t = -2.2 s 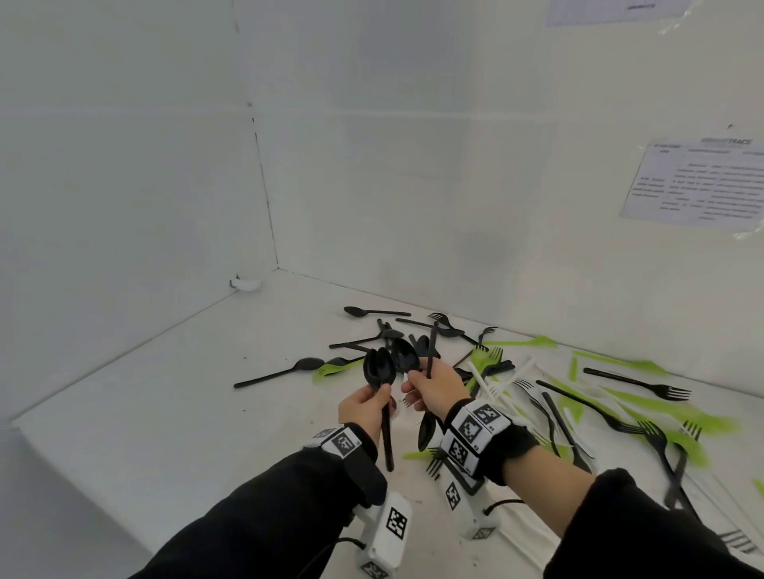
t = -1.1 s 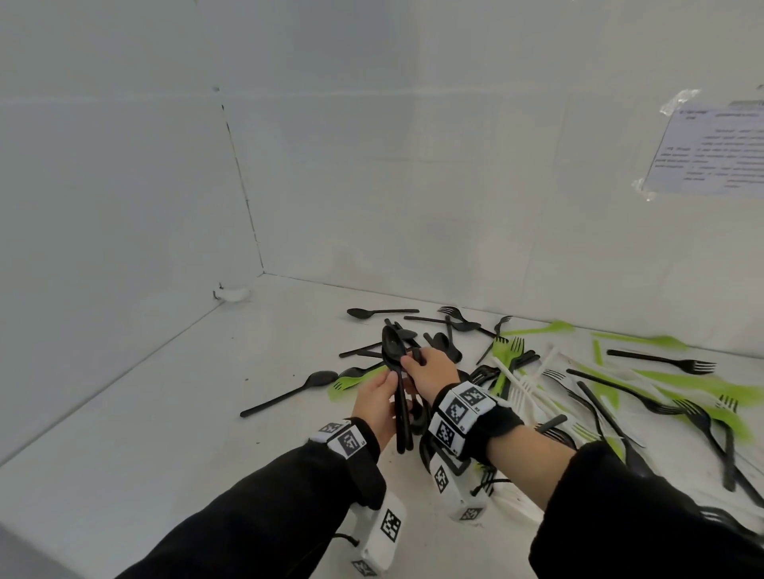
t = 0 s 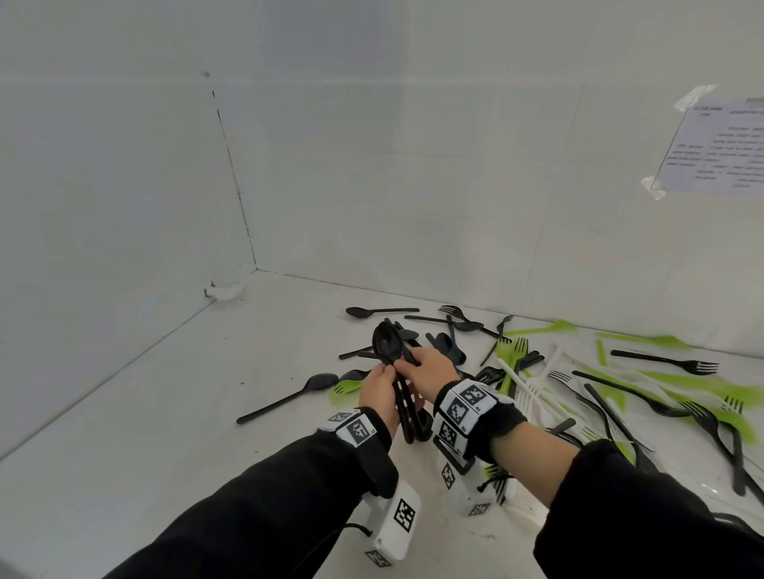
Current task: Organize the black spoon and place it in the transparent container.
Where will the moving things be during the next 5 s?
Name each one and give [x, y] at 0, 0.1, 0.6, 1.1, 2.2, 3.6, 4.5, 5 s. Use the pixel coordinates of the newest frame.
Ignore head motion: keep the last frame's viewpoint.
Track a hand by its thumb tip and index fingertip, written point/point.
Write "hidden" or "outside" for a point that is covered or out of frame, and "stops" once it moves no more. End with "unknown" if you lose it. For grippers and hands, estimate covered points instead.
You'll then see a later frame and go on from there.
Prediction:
bunch of black plastic spoons: [399, 380] [399, 381] [400, 385] [379, 382] [386, 377] [364, 378] [383, 384] [396, 382]
small bunch of black plastic spoons: hidden hidden hidden hidden hidden hidden [457, 361] [477, 322]
left hand: [388, 370]/[406, 363] [391, 372]/[407, 364] [395, 376]/[410, 370] [374, 366]/[390, 368] [382, 368]/[396, 364] [368, 372]/[377, 367] [388, 375]/[397, 368] [401, 373]/[410, 368]
right hand: [395, 360]/[399, 371] [393, 362]/[397, 368] [411, 342]/[410, 339] [450, 294]/[449, 293] [403, 395]/[395, 385] [463, 355]/[445, 348] [455, 361]/[441, 353] [464, 329]/[463, 319]

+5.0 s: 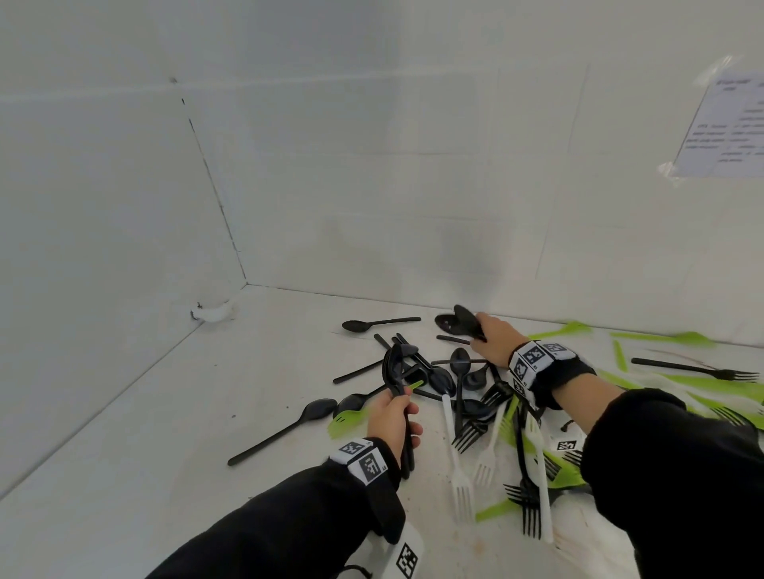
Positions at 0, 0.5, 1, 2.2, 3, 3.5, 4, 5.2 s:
bunch of black plastic spoons: [400, 408] [412, 410] [412, 411] [398, 410] [395, 410] [403, 391] [397, 392] [393, 398]
small bunch of black plastic spoons: [483, 333] [487, 363] [507, 337] [440, 360] [451, 353] [447, 365] [443, 385] [438, 385]
left hand: [404, 398]/[414, 391] [417, 399]/[427, 392] [417, 401]/[428, 394] [401, 398]/[412, 392] [397, 401]/[406, 395] [403, 381]/[414, 376] [394, 370]/[404, 374] [400, 376]/[404, 379]
right hand: [470, 342]/[469, 329] [486, 371]/[481, 360] [483, 335]/[496, 350] [448, 360]/[430, 361] [437, 357]/[433, 359] [418, 367]/[423, 369] [422, 386]/[420, 383] [413, 390]/[414, 381]

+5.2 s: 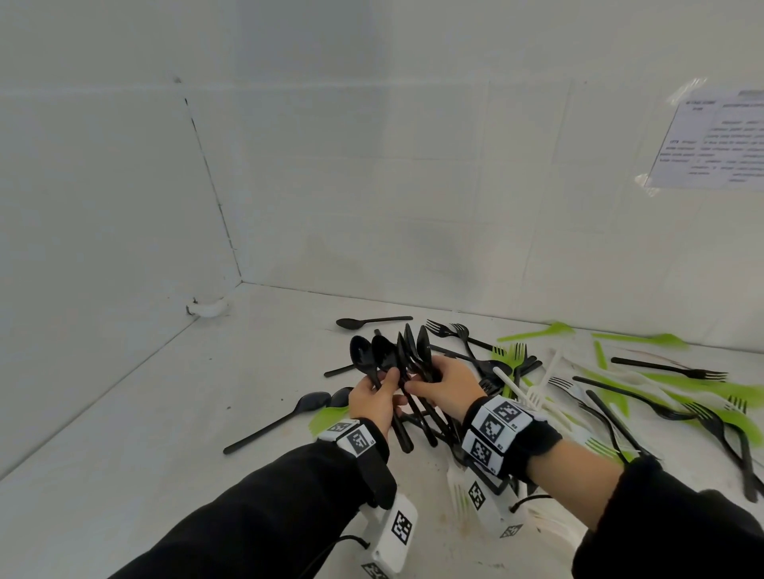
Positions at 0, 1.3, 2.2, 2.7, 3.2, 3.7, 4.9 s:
bunch of black plastic spoons: [386, 389] [413, 395] [418, 401] [421, 403] [422, 404] [418, 406] [389, 410]
small bunch of black plastic spoons: [429, 377] [439, 387] [439, 398] [442, 403] [442, 407] hidden hidden
left hand: [393, 369]/[397, 372] [407, 375]/[425, 378] [408, 384]/[431, 383] [413, 386]/[436, 389] [414, 388]/[428, 384] [409, 386]/[425, 385] [385, 385]/[397, 385]
right hand: [405, 382]/[406, 373] [418, 381]/[421, 378] [414, 396]/[420, 396] [422, 386]/[429, 396] [419, 388]/[424, 398] [416, 399]/[421, 416] [386, 389]/[389, 389]

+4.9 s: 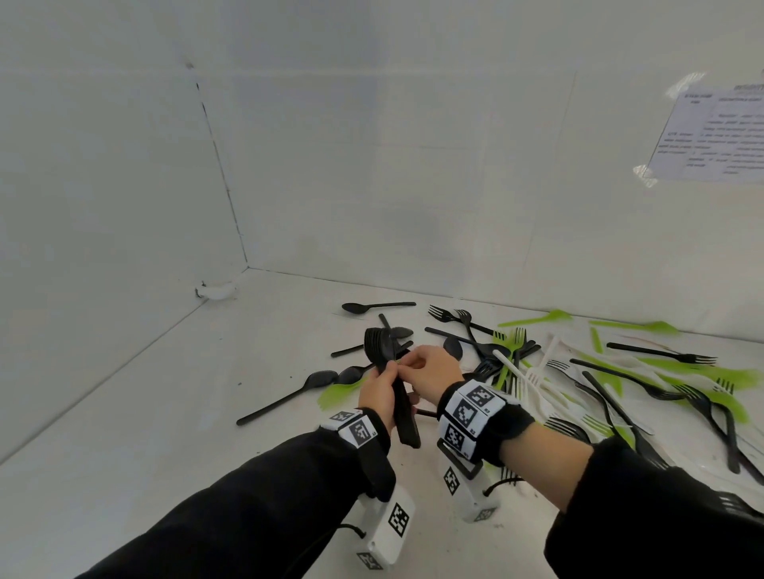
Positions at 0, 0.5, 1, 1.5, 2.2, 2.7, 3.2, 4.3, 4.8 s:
bunch of black plastic spoons: [395, 386] [341, 391] [321, 383] [321, 387] [322, 387] [326, 381] [325, 385] [336, 390] [339, 379]
black plastic spoon: [290, 396] [290, 396] [290, 396] [335, 385] hidden hidden hidden hidden hidden
black plastic spoon: [369, 344] [369, 344] [369, 344] [369, 344] [369, 344] [383, 335] hidden hidden hidden
black plastic spoon: [389, 331] [389, 331] [389, 331] [389, 331] [389, 331] [389, 331] hidden [394, 350] hidden
left hand: [392, 363]/[403, 363] [336, 369]/[351, 377] [318, 361]/[332, 371] [318, 365]/[331, 374] [319, 365]/[333, 365] [323, 361]/[335, 362] [323, 365]/[335, 368] [333, 370]/[348, 370] [336, 359]/[350, 359]
right hand: [394, 365]/[396, 365] [365, 365]/[361, 369] [320, 367]/[325, 374] [323, 376]/[329, 383] [379, 326]/[388, 326] [375, 345]/[384, 357] [390, 323]/[393, 327] [402, 354]/[394, 350] [382, 314]/[388, 312]

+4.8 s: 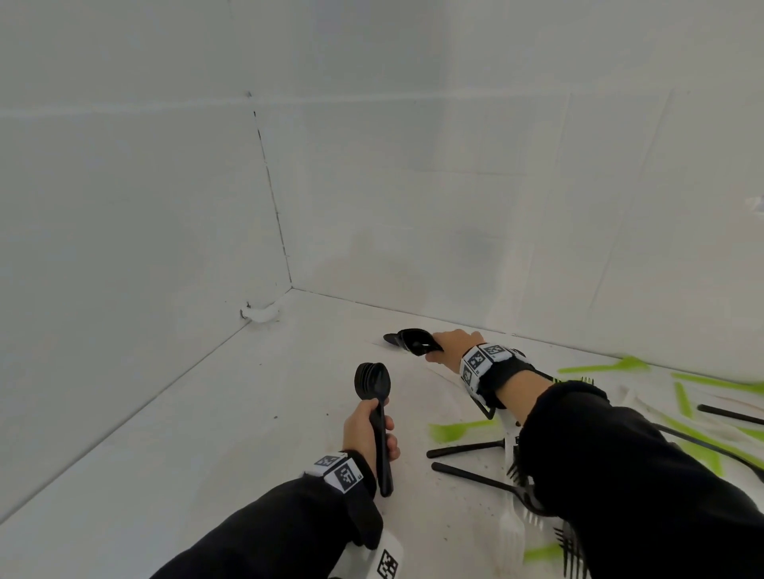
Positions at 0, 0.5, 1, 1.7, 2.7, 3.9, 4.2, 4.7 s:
bunch of black plastic spoons: [378, 426] [388, 398] [392, 398] [493, 450] outside [694, 575] [686, 560] [661, 541]
left hand: [376, 403]/[391, 404] [387, 378]/[402, 381] [390, 379]/[402, 384] [493, 426]/[519, 435] [691, 573]/[699, 560] [688, 541]/[682, 524] [675, 526]/[697, 520] [658, 520]/[668, 512]
right hand: [427, 352]/[433, 349] [403, 361]/[418, 344] [419, 338]/[422, 336] [504, 438]/[518, 440] outside/[733, 575] [717, 559]/[714, 555] [703, 539]/[688, 532] [708, 500]/[713, 496]

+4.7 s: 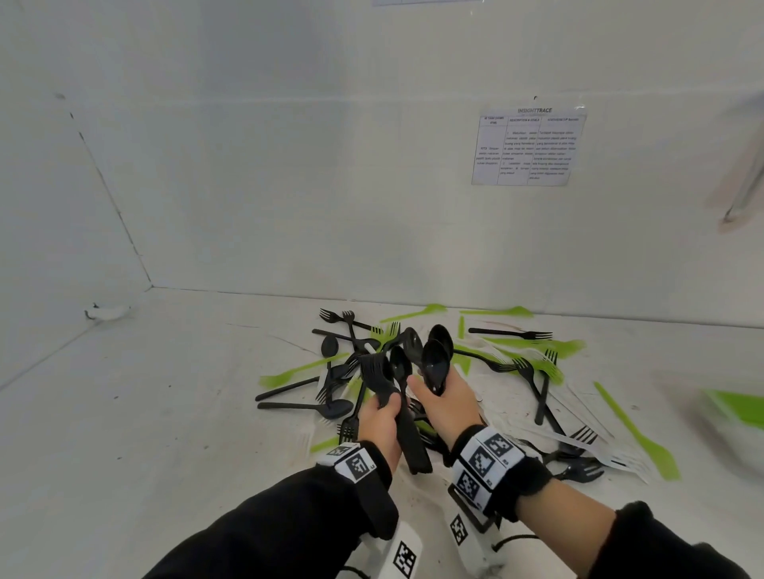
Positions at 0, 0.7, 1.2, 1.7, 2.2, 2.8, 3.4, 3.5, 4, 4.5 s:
bunch of black plastic spoons: [398, 412] [411, 421] [400, 412] [403, 415] [411, 415] [378, 416] [338, 399] [338, 400] [336, 405] [335, 405]
black plastic spoon: [344, 337] [344, 337] [344, 337] [344, 337] [344, 337] [344, 337] [364, 328] [367, 327] [372, 307] [339, 336]
left hand: [396, 398]/[404, 392] [412, 407]/[423, 400] [404, 404]/[407, 393] [409, 404]/[412, 395] [414, 406]/[417, 390] [383, 400]/[388, 397] [343, 388]/[350, 389] [343, 388]/[351, 389] [340, 390]/[349, 394] [341, 391]/[350, 399]
right hand: [409, 373]/[417, 371] [411, 378]/[414, 382] [411, 394]/[414, 392] [420, 398]/[414, 403] [418, 388]/[417, 381] [399, 390]/[385, 396] [368, 338]/[358, 341] [371, 334]/[349, 330] [360, 302]/[365, 304] [332, 339]/[339, 341]

